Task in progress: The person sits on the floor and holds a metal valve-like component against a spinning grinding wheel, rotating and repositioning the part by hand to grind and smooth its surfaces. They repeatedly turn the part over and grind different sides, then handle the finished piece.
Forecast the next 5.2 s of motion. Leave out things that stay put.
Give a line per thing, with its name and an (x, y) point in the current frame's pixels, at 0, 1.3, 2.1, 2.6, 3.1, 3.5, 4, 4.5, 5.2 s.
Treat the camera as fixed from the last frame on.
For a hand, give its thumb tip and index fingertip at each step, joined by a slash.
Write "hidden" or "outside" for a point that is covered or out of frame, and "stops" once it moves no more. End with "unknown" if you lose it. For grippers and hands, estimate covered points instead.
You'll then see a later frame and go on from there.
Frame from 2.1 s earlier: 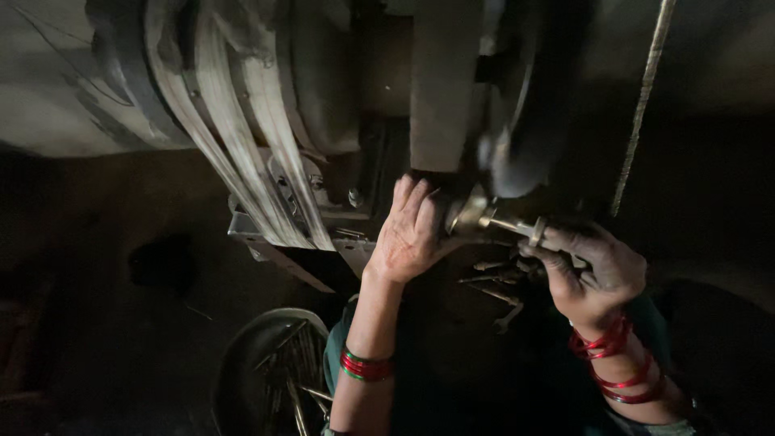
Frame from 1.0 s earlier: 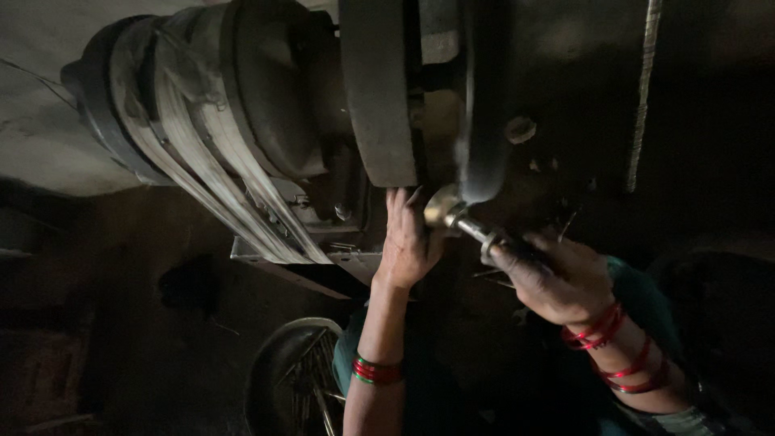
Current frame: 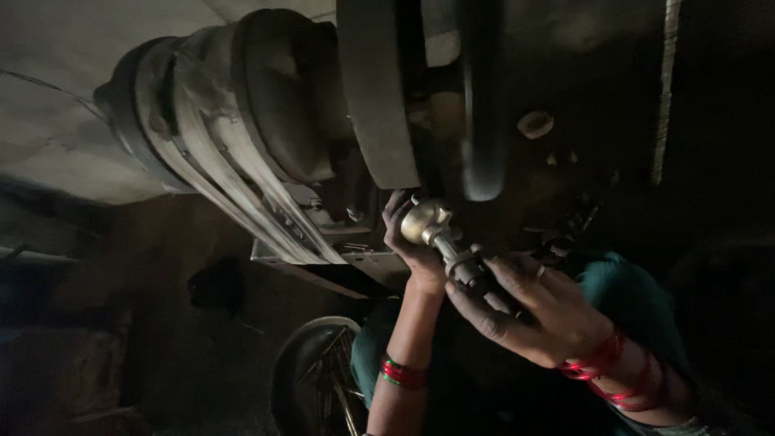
brass and steel valve-like component: (437, 235) (485, 293) (501, 265) (501, 257) (504, 226) (498, 227) (490, 211) (479, 197) (472, 190)
left hand: (458, 217)/(401, 207) (467, 302)/(489, 284) (494, 298)/(473, 246) (505, 293)/(480, 240) (500, 250)/(470, 211) (508, 243)/(468, 222) (499, 229)/(461, 208) (489, 222)/(460, 186) (478, 221)/(462, 176)
right hand: (477, 294)/(458, 285) (574, 273)/(572, 258) (535, 259)/(551, 242) (538, 255)/(555, 220) (532, 236)/(564, 208) (541, 222)/(556, 203) (543, 202)/(550, 188) (538, 187)/(542, 186) (546, 175)/(545, 191)

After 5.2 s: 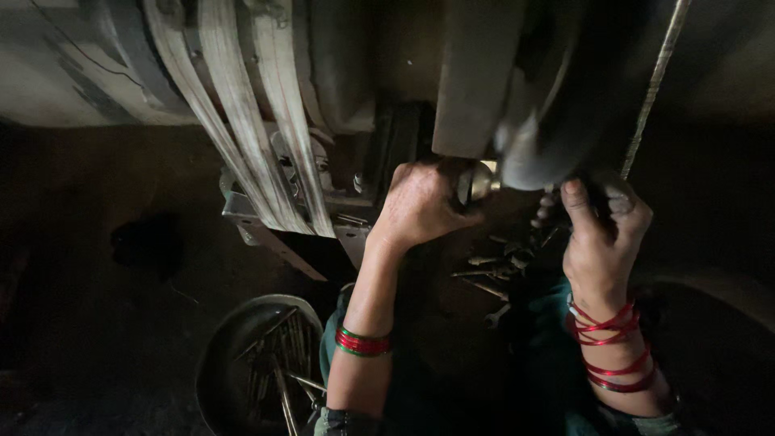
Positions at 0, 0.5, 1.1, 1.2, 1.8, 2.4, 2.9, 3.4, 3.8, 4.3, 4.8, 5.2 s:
brass and steel valve-like component: (486, 183) (489, 179) (495, 186) (497, 187) (498, 196) (497, 194) (499, 187) (496, 183) (499, 177) (489, 193) (499, 199) (487, 209)
left hand: (481, 217)/(473, 168) (489, 213)/(484, 168) (498, 218)/(462, 190) (500, 218)/(459, 194) (474, 223)/(486, 163) (472, 213)/(490, 163) (476, 201)/(473, 140) (477, 201)/(475, 151) (483, 189)/(473, 139) (473, 214)/(467, 144) (486, 218)/(465, 165) (468, 228)/(447, 174)
right hand: (571, 180)/(562, 197) (572, 172)/(571, 161) (568, 182)/(563, 171) (570, 182)/(570, 172) (574, 209)/(564, 211) (568, 231)/(555, 233) (559, 235)/(558, 249) (559, 231)/(559, 243) (559, 222)/(560, 236) (562, 223)/(563, 218) (578, 226)/(587, 208) (559, 245)/(569, 225)

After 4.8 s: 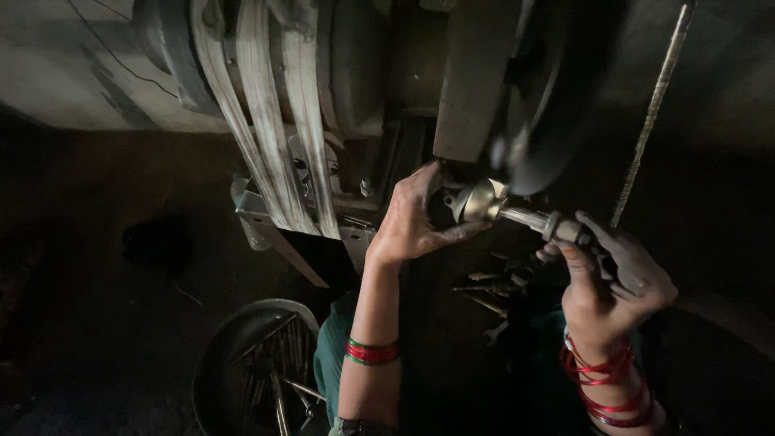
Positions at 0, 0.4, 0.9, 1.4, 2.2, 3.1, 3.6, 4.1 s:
brass and steel valve-like component: (495, 207) (485, 218) (484, 241) (500, 221) (498, 218) (496, 210) (500, 218) (492, 212)
left hand: (483, 225)/(465, 174) (467, 235)/(448, 183) (459, 259)/(437, 224) (467, 246)/(452, 196) (472, 238)/(452, 197) (470, 232)/(455, 188) (469, 242)/(451, 193) (465, 235)/(446, 192)
right hand: (568, 233)/(577, 218) (552, 253)/(562, 235) (548, 271)/(560, 253) (564, 243)/(576, 232) (562, 240)/(572, 228) (561, 231)/(568, 220) (566, 238)/(576, 226) (557, 231)/(565, 218)

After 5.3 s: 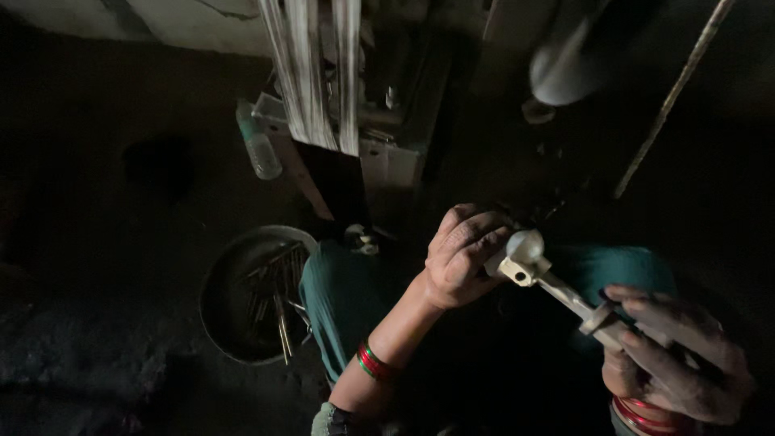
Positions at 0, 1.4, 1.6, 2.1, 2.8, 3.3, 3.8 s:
brass and steel valve-like component: (533, 269) (539, 361) (531, 351) (525, 243) (548, 157) (562, 153) (566, 146)
left hand: (523, 259)/(506, 229) (533, 389)/(536, 341) (558, 392)/(540, 329) (492, 252)/(470, 197) (512, 157)/(478, 107) (515, 148)/(492, 119) (509, 155)/(497, 125)
right hand: (611, 341)/(619, 324) (549, 371)/(544, 320) (554, 365)/(533, 326) (531, 270)/(545, 228) (549, 183)/(569, 154) (564, 162)/(594, 150) (542, 164)/(585, 106)

